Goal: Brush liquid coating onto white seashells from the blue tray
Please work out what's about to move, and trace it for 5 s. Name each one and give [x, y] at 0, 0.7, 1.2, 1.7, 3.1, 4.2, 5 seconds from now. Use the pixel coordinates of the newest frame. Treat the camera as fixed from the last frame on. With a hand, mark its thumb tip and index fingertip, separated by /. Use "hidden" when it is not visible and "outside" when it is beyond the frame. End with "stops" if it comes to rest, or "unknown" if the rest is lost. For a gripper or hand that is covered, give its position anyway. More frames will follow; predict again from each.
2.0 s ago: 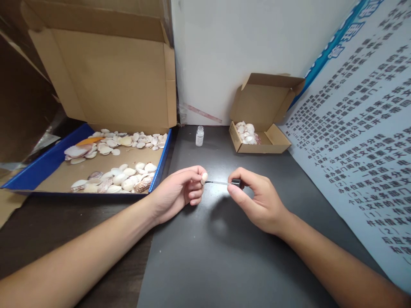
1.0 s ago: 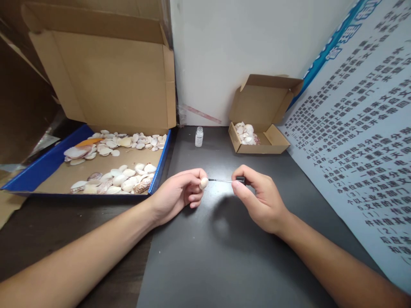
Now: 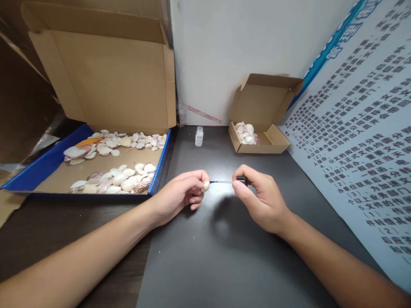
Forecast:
left hand: [206, 188]/[203, 189] [207, 188]/[203, 189] [208, 189]/[204, 190] [208, 189]/[205, 190] [206, 186]/[203, 188] [207, 181]/[205, 183] [209, 176]/[203, 181]
right hand: [232, 183]/[238, 192] [233, 184]/[239, 194] [230, 186]/[238, 195] [230, 187]/[237, 195] [224, 187]/[232, 193] [226, 185]/[233, 192] [227, 184]/[234, 192]

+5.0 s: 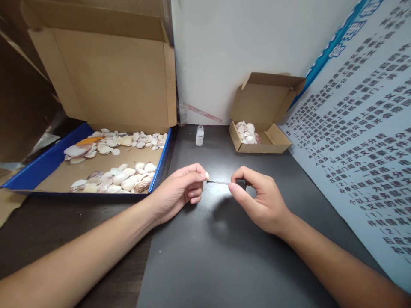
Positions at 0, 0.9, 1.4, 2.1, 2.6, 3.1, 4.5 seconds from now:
right hand: [227, 184]/[234, 192] [222, 188]/[230, 193] [225, 184]/[233, 191] [220, 188]/[230, 195] [229, 183]/[236, 191] [223, 186]/[232, 192] [221, 188]/[228, 199]

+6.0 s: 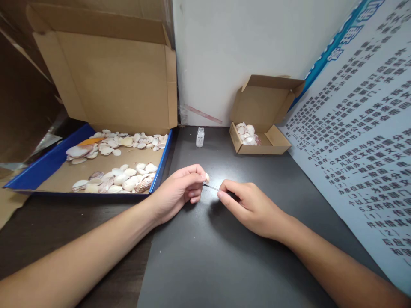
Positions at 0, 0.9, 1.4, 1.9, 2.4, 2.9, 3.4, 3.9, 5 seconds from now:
right hand: [219, 194]/[227, 205] [222, 192]/[230, 203] [219, 192]/[226, 203] [220, 188]/[228, 201] [222, 184]/[229, 198] [221, 189]/[229, 202] stops

